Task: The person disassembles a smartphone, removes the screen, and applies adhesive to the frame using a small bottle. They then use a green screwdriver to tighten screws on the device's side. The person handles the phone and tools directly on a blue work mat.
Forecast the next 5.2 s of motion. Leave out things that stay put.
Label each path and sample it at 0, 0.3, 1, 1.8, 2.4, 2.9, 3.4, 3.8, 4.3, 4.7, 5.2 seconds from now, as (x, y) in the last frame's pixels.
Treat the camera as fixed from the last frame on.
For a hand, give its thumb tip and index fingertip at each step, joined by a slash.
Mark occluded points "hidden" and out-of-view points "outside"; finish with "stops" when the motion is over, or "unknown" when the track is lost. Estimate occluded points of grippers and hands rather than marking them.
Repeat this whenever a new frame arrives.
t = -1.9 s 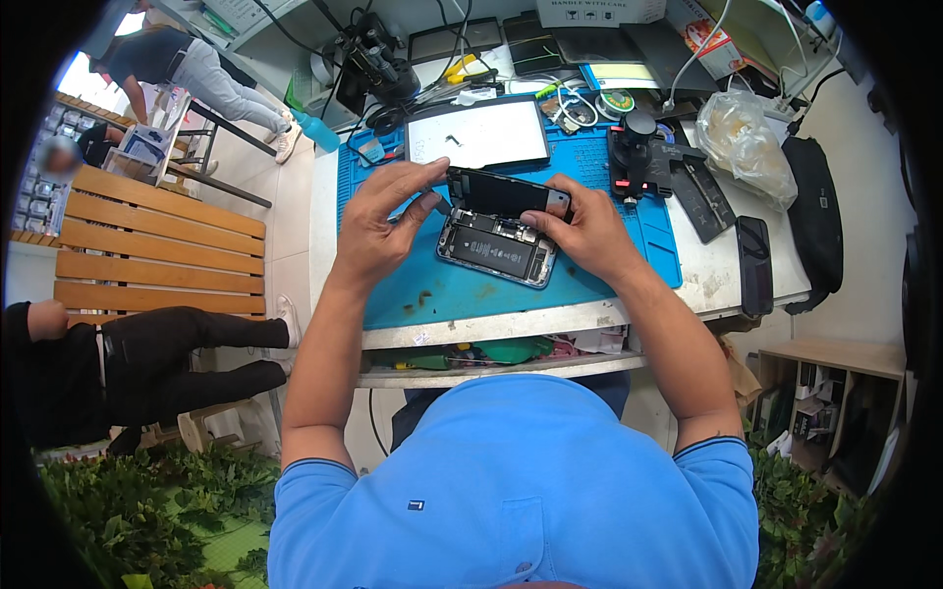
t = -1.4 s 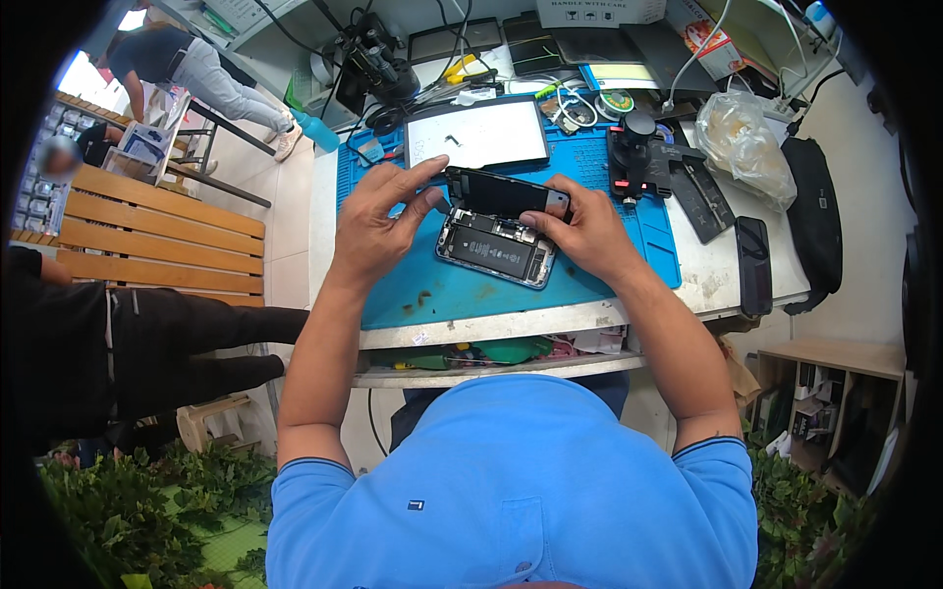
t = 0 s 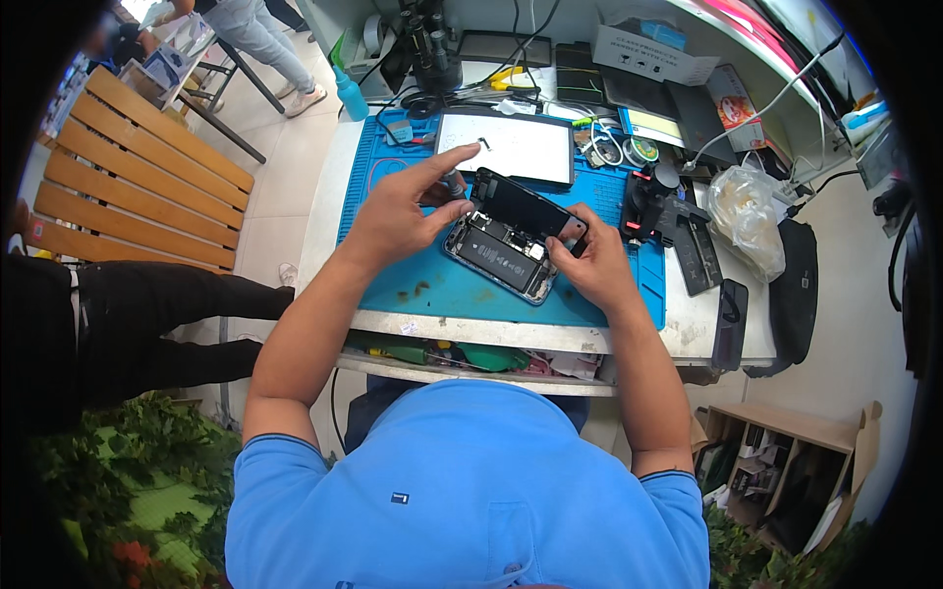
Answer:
gray metal screwdriver: (455, 186) (426, 152) (428, 92) (440, 110) (469, 177) (479, 186) (475, 185) (481, 183) (396, 227) (418, 222) (408, 229)
left hand: (468, 212)/(475, 146) (448, 169)/(428, 108) (449, 105)/(434, 90) (454, 121)/(445, 96) (478, 201)/(477, 137) (485, 206)/(496, 156) (483, 205)/(492, 151) (479, 191)/(495, 150) (399, 245)/(413, 187) (418, 240)/(431, 194) (401, 51)/(398, 39)

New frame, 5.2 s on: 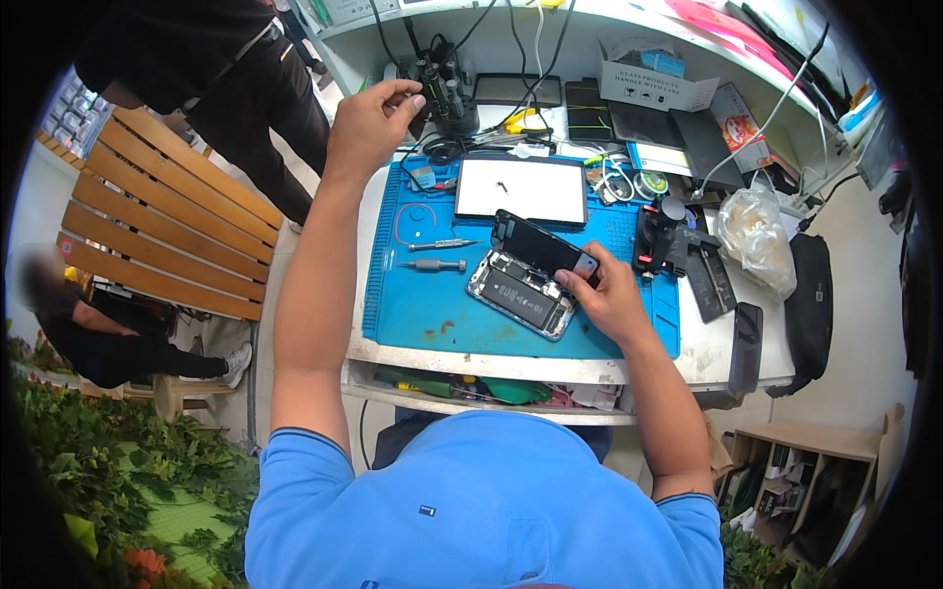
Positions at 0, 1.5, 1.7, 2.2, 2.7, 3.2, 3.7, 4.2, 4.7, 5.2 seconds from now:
green and black screwdriver: hidden (356, 67) (341, 180) (461, 220) (479, 224) (486, 224) (490, 220) stops
left hand: (419, 100)/(415, 88) (356, 60)/(338, 53) (342, 172)/(319, 143) (480, 241)/(454, 183) (496, 243)/(484, 189) (502, 243)/(499, 189) (498, 240)/(504, 194) (498, 233)/(513, 195) (507, 243)/(525, 199) (499, 248)/(508, 189)

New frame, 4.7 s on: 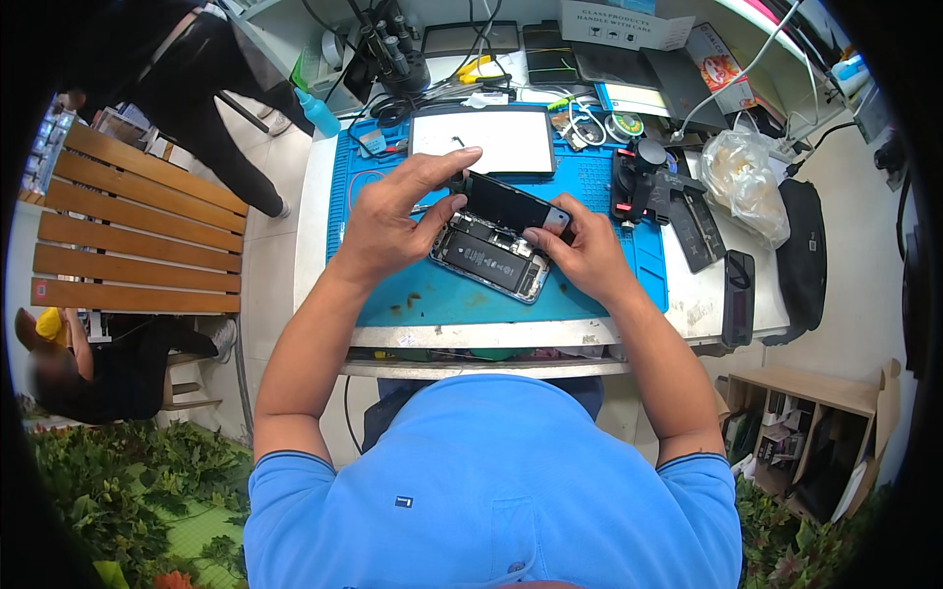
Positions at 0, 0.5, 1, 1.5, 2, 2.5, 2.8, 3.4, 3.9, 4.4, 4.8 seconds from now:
green and black screwdriver: (457, 186) (450, 183) (374, 126) (395, 90) (397, 97) (382, 271) (380, 265) hidden hidden hidden hidden
left hand: (466, 202)/(480, 152) (460, 208)/(461, 144) (399, 129)/(381, 103) (419, 90)/(393, 81) (427, 124)/(398, 82) (357, 310)/(368, 275) (357, 295)/(358, 263) (458, 227)/(459, 216) (463, 225)/(462, 206) (456, 223)/(467, 208) (452, 227)/(470, 217)

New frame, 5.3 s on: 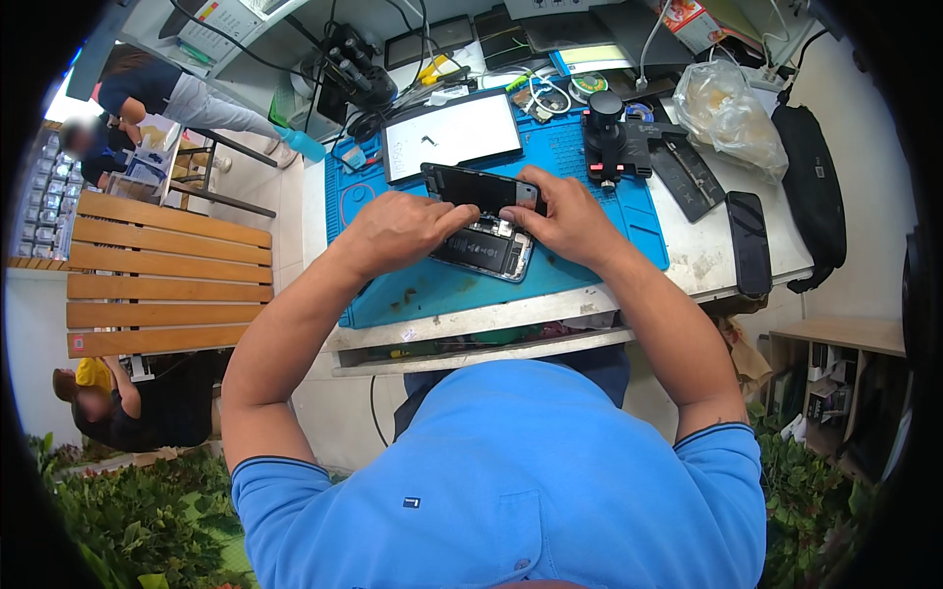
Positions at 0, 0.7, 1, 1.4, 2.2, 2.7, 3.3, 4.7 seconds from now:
left hand: (444, 227)/(468, 210) (438, 225)/(463, 201) (440, 226)/(462, 202) (443, 225)/(461, 202) (446, 224)/(458, 186) (435, 224)/(452, 200) (437, 224)/(460, 186) (444, 227)/(453, 181)

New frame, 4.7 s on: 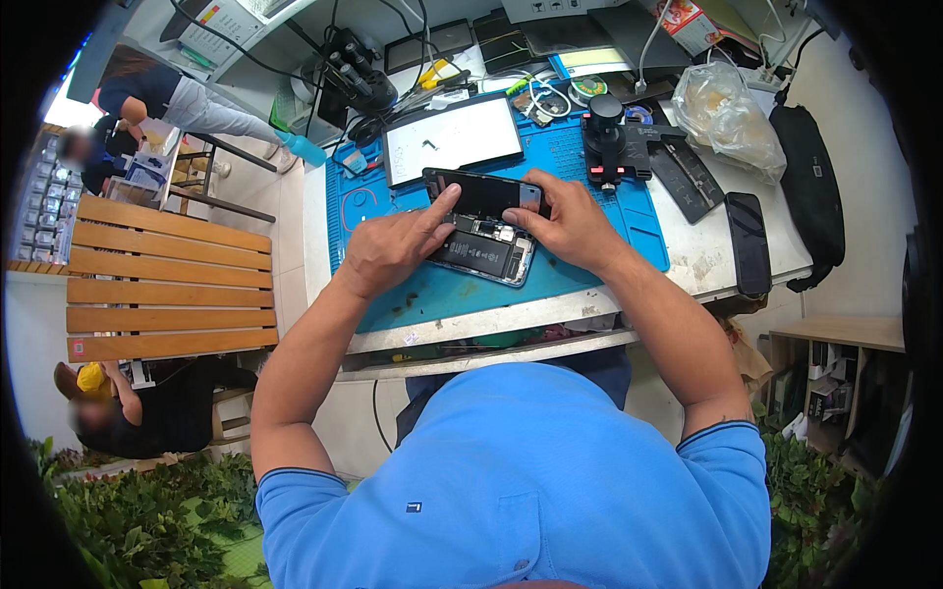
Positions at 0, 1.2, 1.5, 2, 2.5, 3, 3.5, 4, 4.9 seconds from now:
small metal cover plate: hidden hidden hidden hidden hidden (396, 177) (403, 163) (408, 152) (408, 152)
left hand: (445, 231)/(455, 185) (441, 234)/(450, 174) (444, 232)/(462, 174) (449, 232)/(467, 173) (445, 225)/(475, 174) (410, 173)/(400, 127) (402, 175)/(413, 130) (434, 214)/(446, 179) (437, 226)/(455, 204)

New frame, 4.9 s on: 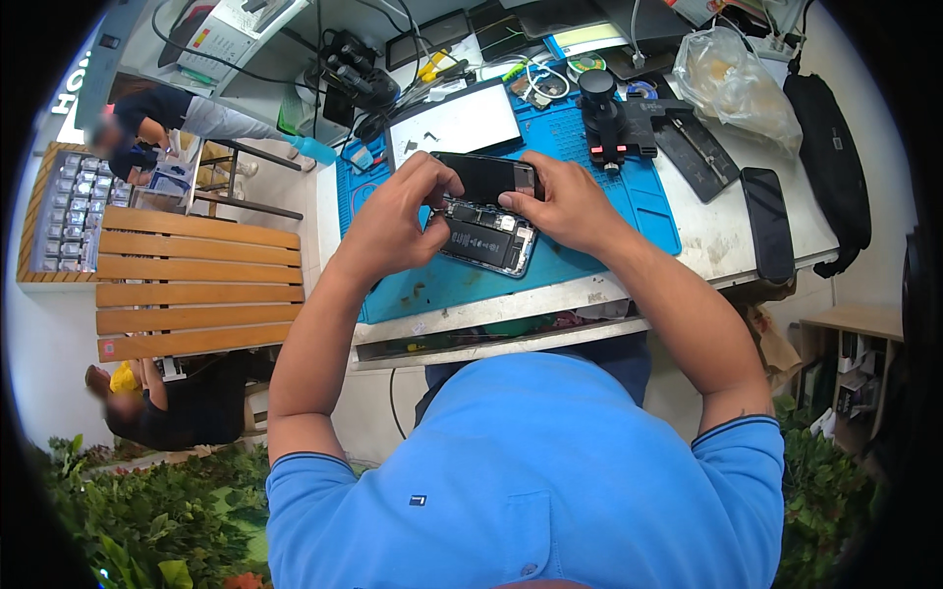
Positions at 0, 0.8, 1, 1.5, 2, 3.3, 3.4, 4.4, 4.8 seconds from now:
black phone screen assembly: (483, 177) (479, 179) (480, 180) (478, 180) (478, 179) (488, 161) (491, 162) (505, 133) (499, 98)
left hand: (439, 217)/(454, 193) (441, 207)/(436, 198) (442, 207)/(438, 197) (440, 208)/(430, 201) (442, 210)/(436, 202) (430, 195)/(426, 169) (430, 195)/(426, 169) (379, 205)/(386, 228) (354, 266)/(363, 274)
right hand: (504, 202)/(515, 186) (501, 200)/(511, 188) (502, 201)/(512, 188) (500, 200)/(511, 184) (498, 200)/(508, 182) (513, 175)/(517, 164) (513, 175)/(516, 165) (528, 150)/(534, 146) (517, 102)/(521, 111)

